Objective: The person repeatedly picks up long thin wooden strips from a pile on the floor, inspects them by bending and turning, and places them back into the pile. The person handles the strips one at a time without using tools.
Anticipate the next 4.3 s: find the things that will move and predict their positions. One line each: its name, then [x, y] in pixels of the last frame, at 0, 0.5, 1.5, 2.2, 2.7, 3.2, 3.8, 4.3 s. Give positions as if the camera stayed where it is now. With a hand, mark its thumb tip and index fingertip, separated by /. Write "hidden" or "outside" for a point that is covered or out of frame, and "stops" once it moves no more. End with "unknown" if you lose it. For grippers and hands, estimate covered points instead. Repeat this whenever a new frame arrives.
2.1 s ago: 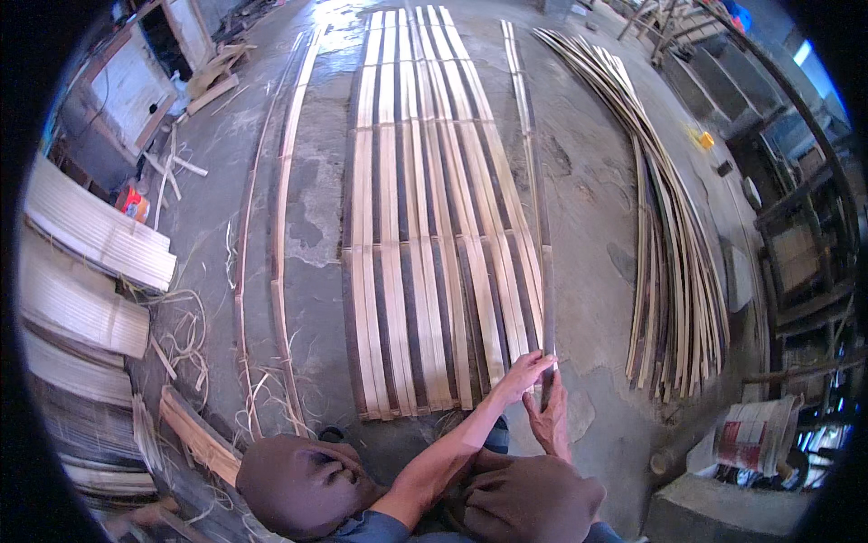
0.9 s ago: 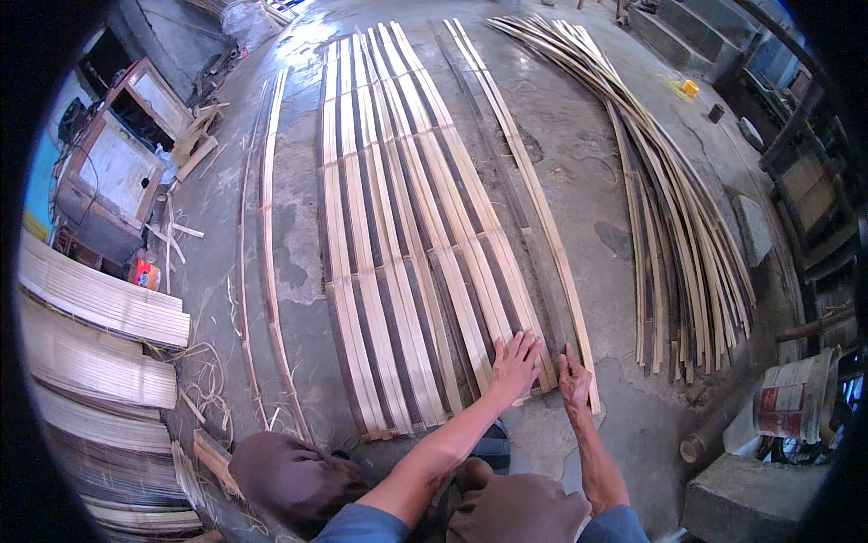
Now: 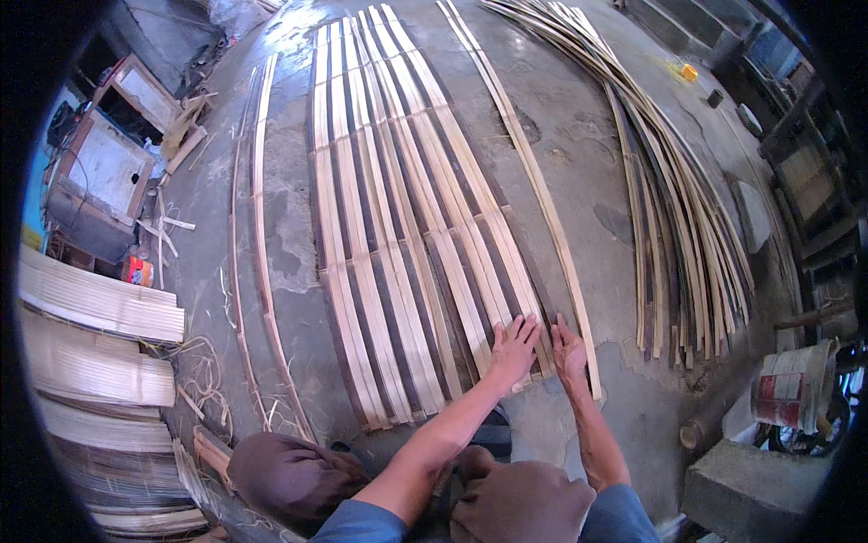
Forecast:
pale bamboo strip: [534, 174] [534, 174] [540, 162] [502, 184] stops
pale bamboo strip: [530, 175] [530, 175] [530, 175] [530, 175] [530, 175] [535, 178] [515, 181] [510, 185]
right hand: [554, 329]/[560, 317] [550, 337]/[556, 321] [588, 336]/[597, 322] [560, 320]/[563, 306] [556, 315]/[558, 301] [590, 346]/[599, 332] [575, 316]/[578, 303] [566, 316]/[570, 302]

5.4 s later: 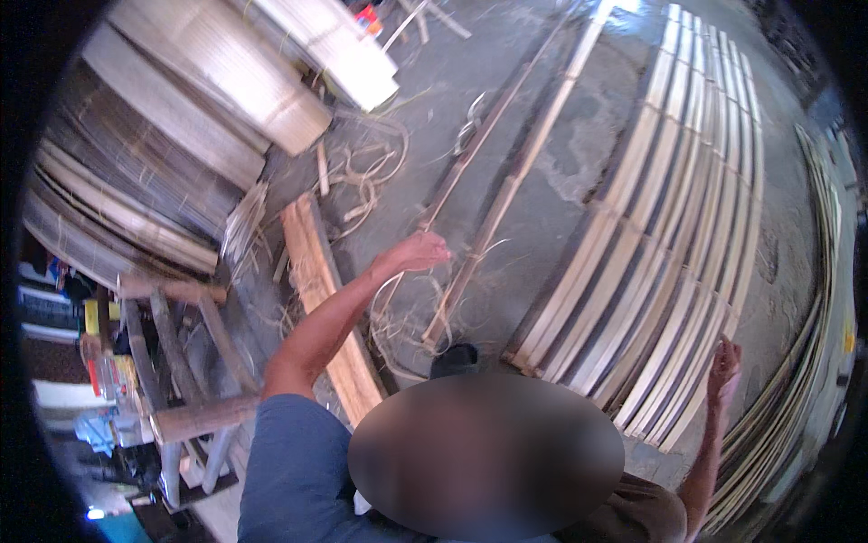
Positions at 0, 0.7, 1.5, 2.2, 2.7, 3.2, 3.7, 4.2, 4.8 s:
tied bundle of bamboo strips: [534, 143] [534, 143] [549, 136] [547, 149] [524, 148] [470, 118] [511, 140] [498, 162] [512, 121]
left hand: [448, 253]/[437, 251] [444, 277]/[444, 275] [481, 274]/[479, 290] [423, 335]/[434, 337] [396, 323]/[410, 337] [252, 298]/[246, 254] [295, 218]/[284, 202] [364, 178]/[362, 171] [295, 314]/[300, 302]
right hand: [723, 348]/[723, 336] [456, 334]/[473, 338] [523, 196]/[513, 202] [523, 189]/[511, 194] [445, 200]/[459, 196] [348, 179]/[382, 190] [355, 203]/[365, 207] [375, 201]/[377, 214] [448, 185]/[451, 190]

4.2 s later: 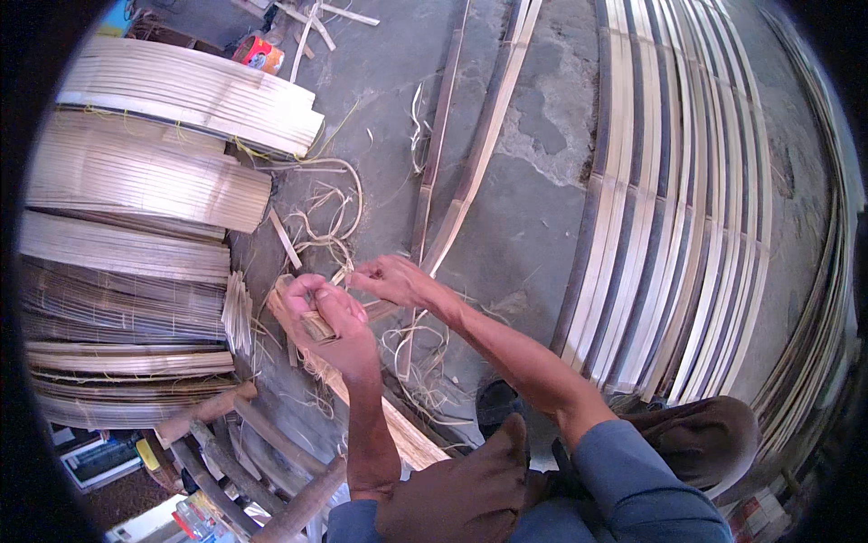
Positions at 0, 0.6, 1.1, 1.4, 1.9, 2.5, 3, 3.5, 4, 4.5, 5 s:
tied bundle of bamboo strips: [471, 176] [469, 123] [512, 130] [510, 145] [517, 203] [535, 174] [379, 317] [334, 296] [484, 218] [492, 264] [493, 300]
left hand: [324, 290]/[318, 282] [328, 422]/[327, 405] [396, 307]/[414, 299] [455, 267]/[482, 292] [465, 384]/[476, 394] [468, 371]/[472, 372] [464, 352]/[469, 354] [453, 364]/[441, 358] [436, 357]/[450, 356] [472, 391]/[480, 404] [480, 371]/[488, 385]
right hand: [351, 280]/[360, 282] [423, 234]/[428, 230] [425, 360]/[416, 373] [442, 395]/[439, 397] [556, 152]/[519, 165] [538, 79]/[521, 101] [243, 387]/[269, 368] [192, 325]/[215, 302] [478, 214]/[470, 241] [543, 133]/[497, 149] [515, 110]/[489, 128]

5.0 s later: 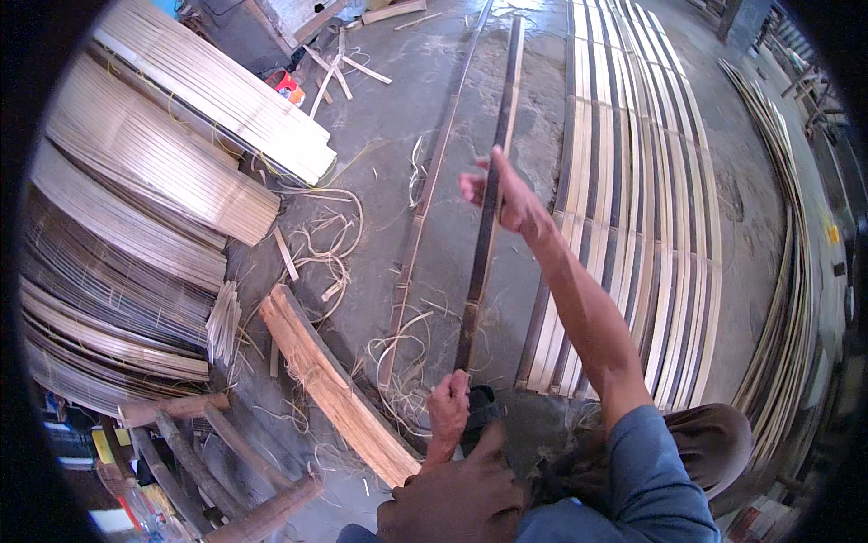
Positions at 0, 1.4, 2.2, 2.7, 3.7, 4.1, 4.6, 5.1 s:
tied bundle of bamboo strips: [473, 305] [446, 364] [458, 347] [469, 366] [479, 351] [478, 339] [461, 365] [492, 330]
left hand: [460, 371]/[466, 390] [432, 342]/[437, 350] [453, 370]/[462, 379] [470, 392]/[469, 399] [468, 359]/[481, 377] [474, 350]/[477, 366] [472, 355]/[470, 361] [490, 350]/[496, 368]
right hand: [497, 152]/[476, 167] [453, 246]/[441, 266] [395, 179]/[402, 217] [489, 164]/[478, 187] [492, 230]/[472, 250] [451, 244]/[458, 276] [365, 347]/[387, 359] [510, 226]/[486, 248]

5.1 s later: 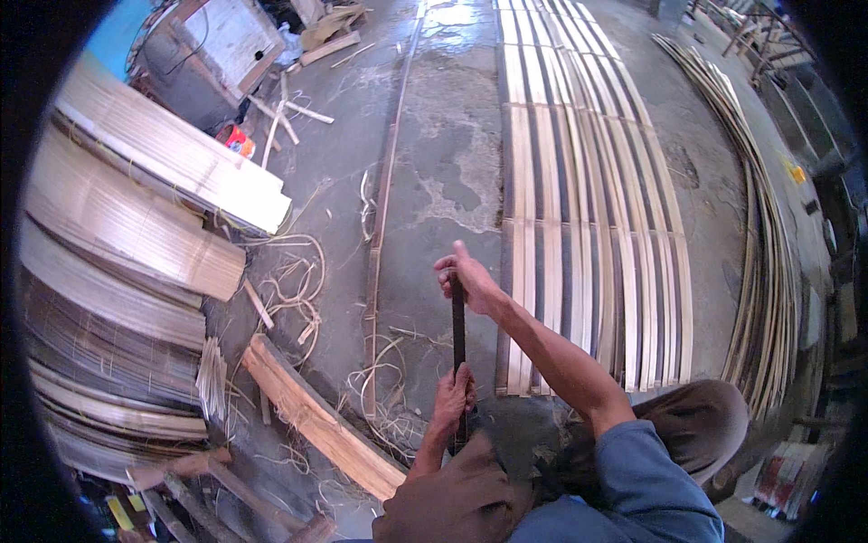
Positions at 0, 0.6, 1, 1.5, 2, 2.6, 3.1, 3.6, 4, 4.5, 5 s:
tied bundle of bamboo strips: [460, 346] [414, 341] [438, 295] [400, 254] [435, 206] [448, 193] [434, 246] [440, 222] [436, 225] [439, 224] [444, 226]
left hand: [462, 365]/[472, 382] [379, 278]/[393, 280] [453, 409]/[452, 408] [381, 216]/[400, 223] [445, 455]/[446, 444] [448, 256]/[433, 246] [440, 403]/[438, 400] [443, 361]/[441, 356] [422, 363]/[424, 363] [432, 360]/[433, 362] [436, 360]/[440, 362]
right hand: [459, 243]/[439, 269] [405, 355]/[405, 354] [422, 211]/[439, 195] [407, 354]/[397, 357] [430, 208]/[430, 223] [431, 338]/[427, 348] [447, 315]/[420, 333] [446, 319]/[446, 320] [442, 337]/[438, 330] [432, 317]/[432, 314] [462, 299]/[451, 313]

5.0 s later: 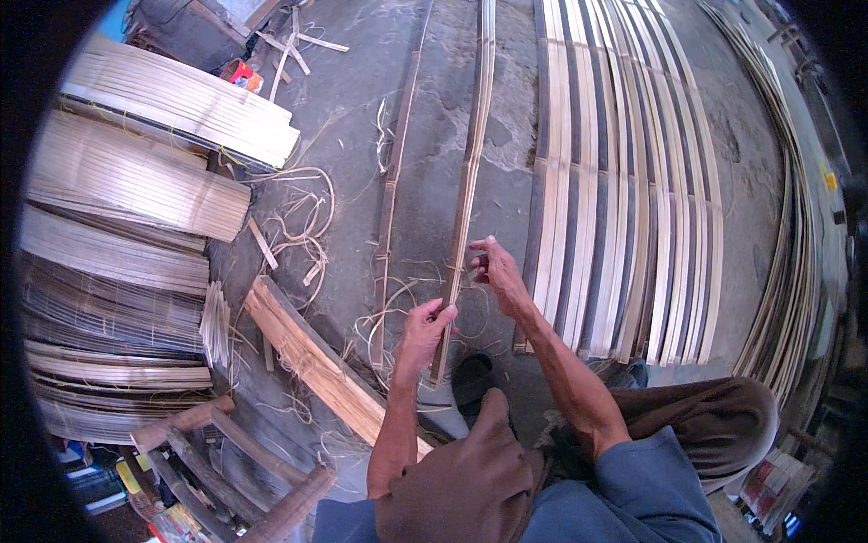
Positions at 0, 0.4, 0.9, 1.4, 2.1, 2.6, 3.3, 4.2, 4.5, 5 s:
tied bundle of bamboo strips: [471, 160] [469, 174] [463, 181] [458, 179] [461, 189] [463, 187] [456, 178] [460, 167] [463, 164] [456, 160]
left hand: [453, 308]/[456, 311] [440, 259]/[418, 248] [465, 236]/[453, 227] [452, 236]/[440, 227] [460, 239]/[457, 237] [461, 238]/[456, 237] [450, 214]/[437, 209] [440, 344]/[442, 351] [448, 336]/[446, 348] [453, 326]/[453, 333]
right hand: [486, 242]/[473, 256] [459, 273]/[453, 285] [453, 287]/[448, 298] [452, 284]/[447, 300] [453, 316]/[457, 322] [455, 313]/[464, 315] [443, 302]/[439, 320] [457, 273]/[459, 293] [466, 261]/[477, 261] [465, 277]/[475, 279]

